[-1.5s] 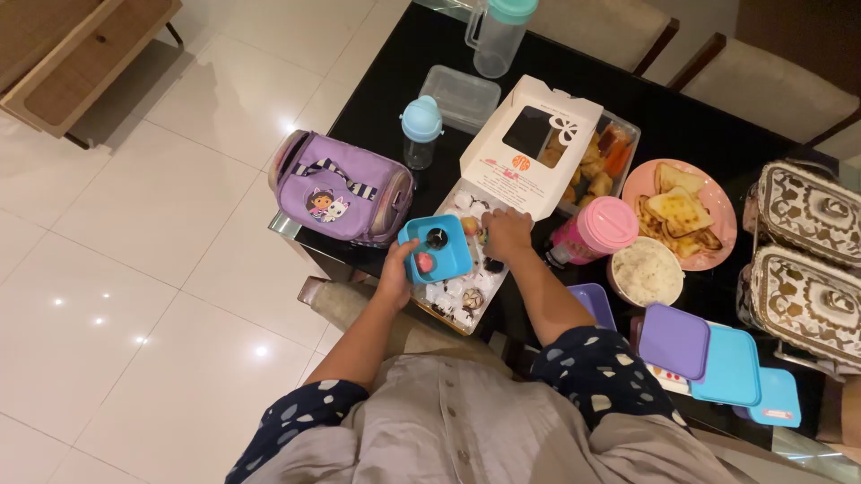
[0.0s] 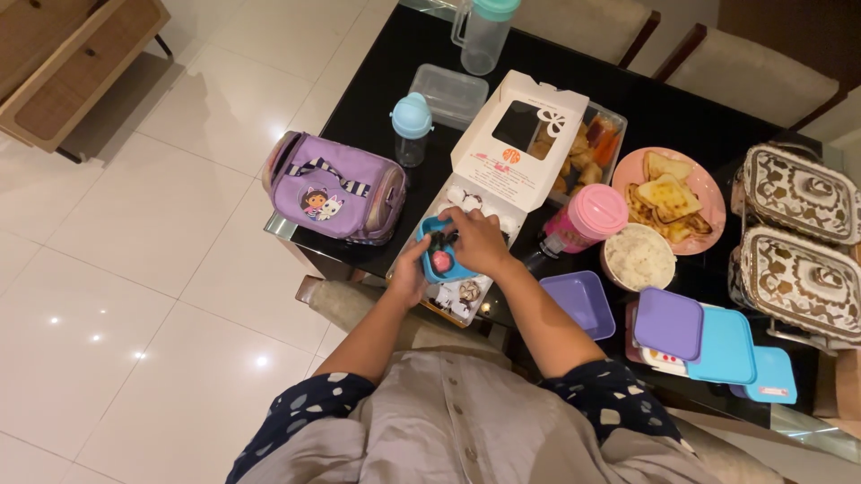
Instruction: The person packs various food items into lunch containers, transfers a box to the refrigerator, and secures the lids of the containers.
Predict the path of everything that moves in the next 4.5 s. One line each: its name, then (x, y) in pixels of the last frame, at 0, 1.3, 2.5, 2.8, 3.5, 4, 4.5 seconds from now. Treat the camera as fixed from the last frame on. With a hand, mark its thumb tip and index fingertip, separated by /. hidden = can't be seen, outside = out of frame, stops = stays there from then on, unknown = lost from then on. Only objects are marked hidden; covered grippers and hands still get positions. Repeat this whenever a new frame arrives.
blue square container: (441, 251) (586, 326) (766, 383) (815, 403) (858, 408) outside outside
dark green mini donut: (440, 238) (589, 316) (796, 383) (843, 397) outside hidden hidden
left hand: (426, 234)/(436, 232) (567, 301)/(578, 305) (759, 366)/(751, 361) (815, 395)/(772, 350) (847, 408)/(820, 362) outside outside
right hand: (462, 244)/(442, 219) (684, 362)/(663, 338) outside outside outside outside outside

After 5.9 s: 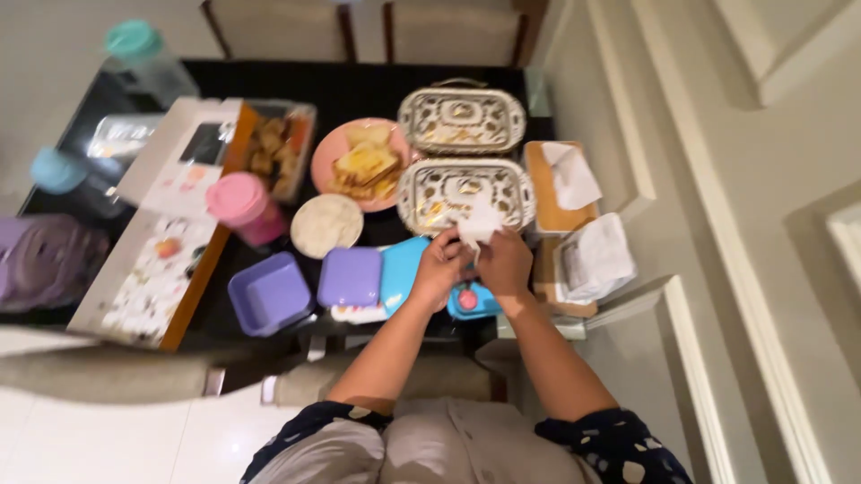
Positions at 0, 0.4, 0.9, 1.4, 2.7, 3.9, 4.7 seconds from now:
white tissue: (478, 225) (397, 288) (372, 292) (361, 274) (406, 224) (387, 211) (387, 211)
purple square lid: (350, 277) (350, 277) (350, 277) (350, 277) (350, 277) (356, 302) (346, 302)
large blue lid: (401, 272) (401, 272) (401, 272) (401, 272) (401, 272) (414, 297) (366, 304)
left hand: (473, 250)/(470, 232) (393, 293)/(394, 292) (372, 284)/(376, 286) (362, 274)/(365, 266) (355, 263)/(362, 244) (335, 314)/(335, 307) (353, 315)/(352, 309)
right hand: (479, 242)/(475, 228) (395, 306)/(396, 295) (375, 293)/(375, 286) (393, 280)/(381, 260) (419, 227)/(417, 217) (384, 297)/(393, 279) (397, 319)/(410, 300)

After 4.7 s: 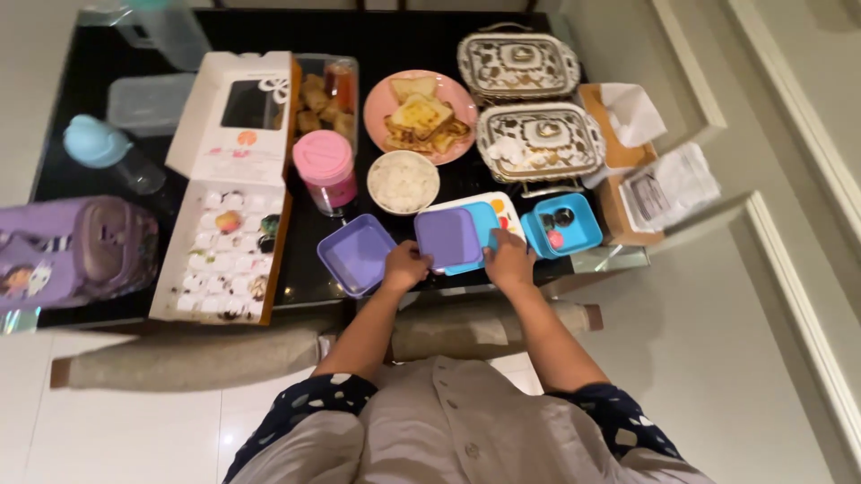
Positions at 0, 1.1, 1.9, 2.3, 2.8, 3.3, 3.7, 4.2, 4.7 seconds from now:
purple square lid: (448, 237) (331, 242) (355, 240) stops
large blue lid: (471, 235) (332, 243) (356, 241) stops
white fruit-print lid: (491, 215) (443, 222) (464, 220) (455, 227) (450, 228) (444, 209) (454, 228) (448, 234) (462, 244)
pink divided lunch box: hidden (446, 232) (463, 228) (454, 233) (450, 234) (443, 216) (453, 233) (447, 239) (448, 247)
left hand: (432, 256)/(425, 251) (340, 251)/(313, 237) (439, 229)/(413, 202) (432, 237)/(430, 243) (425, 240)/(428, 249) (423, 220)/(419, 225) (414, 205)/(400, 190) (403, 229)/(401, 227) (379, 239)/(407, 229)
right hand: (485, 251)/(494, 230) (428, 250)/(432, 219) (470, 234)/(496, 193) (476, 226)/(479, 229) (473, 224)/(479, 224) (468, 206)/(481, 189) (468, 202)/(471, 188) (486, 211)/(482, 211) (496, 205)/(491, 195)

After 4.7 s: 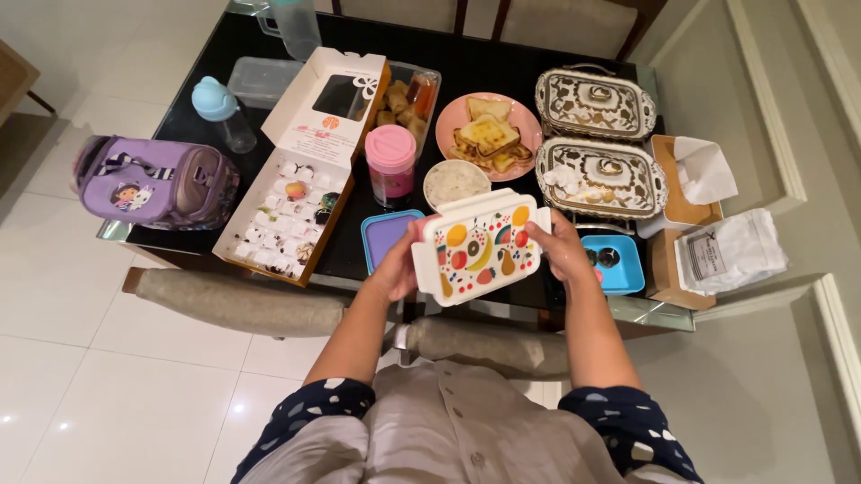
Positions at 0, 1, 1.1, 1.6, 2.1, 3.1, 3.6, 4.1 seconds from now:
white fruit-print lid: (482, 247) (537, 213) (516, 235) (495, 260) (502, 259) stops
pink divided lunch box: (471, 250) (421, 191) (424, 198) (401, 221) (340, 224) (297, 224) (300, 218) (219, 183)
left hand: (410, 222)/(440, 224) (369, 223)/(398, 199) (372, 225)/(400, 203) (334, 236)/(373, 221) (290, 249)/(313, 235) (290, 227)/(281, 240) (277, 219)/(291, 241) (194, 196)/(209, 197)
right hand: (528, 224)/(527, 215) (543, 238)/(555, 232) (525, 252)/(534, 249) (454, 295)/(457, 275) (374, 229)/(374, 206) (307, 240)/(310, 229) (310, 223)/(303, 215) (321, 259)/(322, 256)

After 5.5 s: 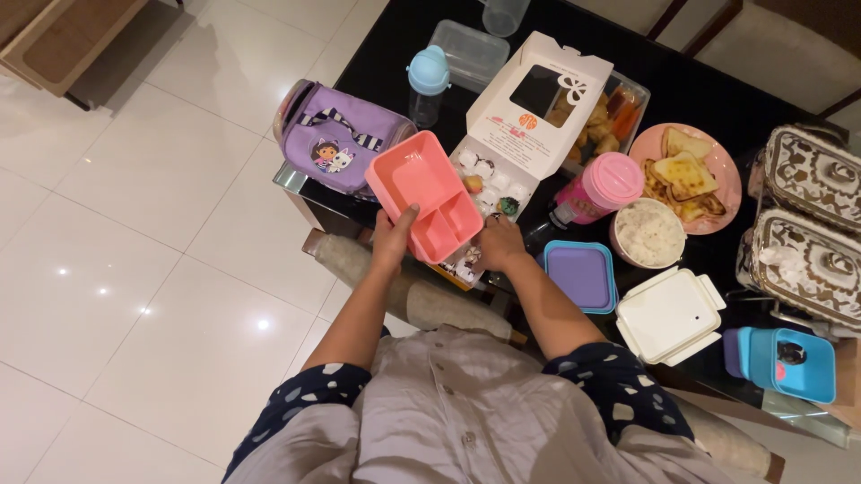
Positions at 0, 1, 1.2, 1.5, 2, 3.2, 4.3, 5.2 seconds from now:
pink divided lunch box: (424, 196) (425, 194) (422, 187) (423, 188) (442, 195) (443, 203) (414, 206) (419, 203)
white mini donut with chocolate drizzle: (474, 254) (474, 256) (478, 253) (503, 219) (444, 244) (417, 208) (389, 205) (394, 206)
left hand: (413, 206)/(404, 203) (414, 203)/(407, 201) (409, 199)/(402, 197) (410, 199)/(405, 197) (427, 206)/(428, 208) (415, 202)/(422, 207) (390, 204)/(394, 206) (390, 199)/(399, 205)
right hand: (477, 275)/(474, 248) (474, 269)/(475, 246) (475, 268)/(484, 247) (494, 231)/(513, 215) (448, 258)/(441, 235) (477, 180)/(475, 160) (464, 193)/(473, 182) (466, 184)/(469, 184)

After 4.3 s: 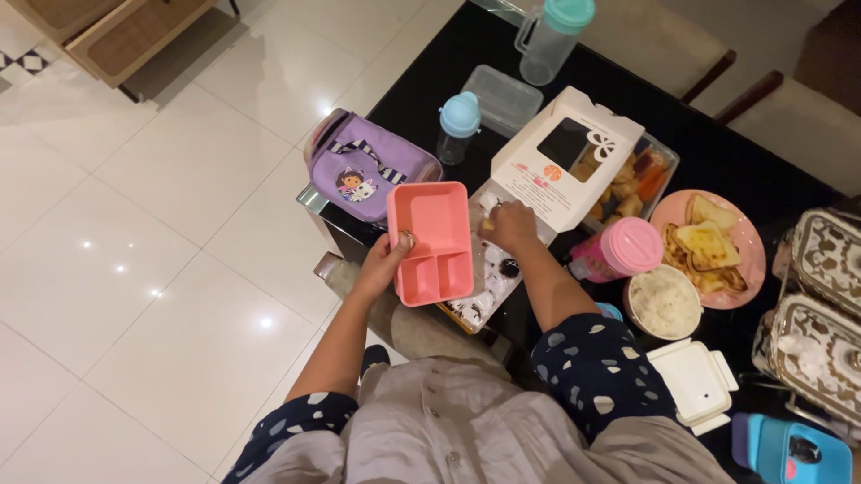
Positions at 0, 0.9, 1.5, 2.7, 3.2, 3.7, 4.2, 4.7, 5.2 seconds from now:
pink divided lunch box: (430, 242) (436, 240) (433, 237) (449, 247) stops
white mini donut with chocolate drizzle: (406, 238) (410, 240) (409, 239) (424, 245) stops
pink glazed mini donut: (487, 226) (485, 223) (503, 203) (445, 246) stops
left hand: (407, 237)/(410, 238) (407, 233)/(416, 238) (403, 230)/(414, 235) (421, 237)/(429, 245) stops
right hand: (482, 233)/(492, 223) (485, 224)/(487, 224) (502, 209)/(511, 199) (470, 223)/(457, 212) (527, 254)/(525, 243) (519, 260)/(514, 240) (512, 262)/(517, 246) (507, 268)/(523, 257) (515, 266)/(524, 253)

